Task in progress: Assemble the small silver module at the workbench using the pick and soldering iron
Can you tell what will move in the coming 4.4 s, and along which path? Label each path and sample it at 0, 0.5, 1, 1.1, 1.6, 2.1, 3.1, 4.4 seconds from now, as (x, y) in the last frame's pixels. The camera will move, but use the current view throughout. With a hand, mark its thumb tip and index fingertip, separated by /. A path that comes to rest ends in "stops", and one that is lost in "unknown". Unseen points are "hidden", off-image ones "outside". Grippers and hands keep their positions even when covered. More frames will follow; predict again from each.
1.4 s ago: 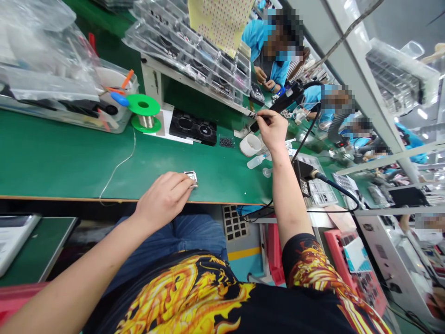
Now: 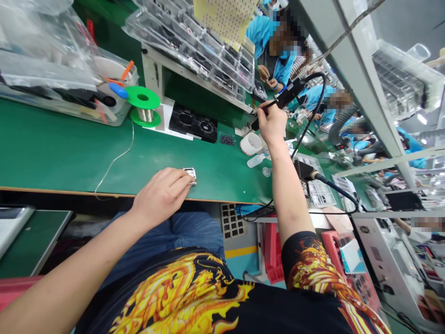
black tweezer-like pick: (267, 106) (267, 102) (270, 107) (273, 109) (280, 104) (307, 82) (306, 84) (309, 85)
left hand: (188, 186)/(195, 183) (188, 186)/(195, 183) (188, 187)/(195, 182) (188, 186)/(195, 183) (190, 188)/(197, 180) (221, 158)/(220, 155) (252, 119)/(253, 118) (248, 119)/(247, 119)
right hand: (258, 108)/(257, 106) (258, 102)/(257, 102) (257, 109)/(256, 107) (262, 108)/(262, 106) (272, 95)/(268, 97) (285, 79)/(286, 82) (296, 81)/(292, 86) (298, 81)/(294, 87)

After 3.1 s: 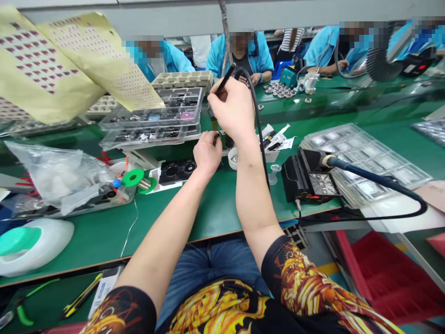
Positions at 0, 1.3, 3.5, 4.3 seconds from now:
black tweezer-like pick: (224, 82) (227, 80) (43, 210) (67, 279)
small black strip: hidden hidden (51, 297) (42, 313)
left hand: (217, 139)/(219, 138) (216, 140)/(218, 140) (40, 309)/(54, 302) outside/(22, 333)
right hand: (210, 89)/(211, 95) (210, 88)/(213, 95) (52, 228)/(70, 225) (54, 312)/(75, 290)

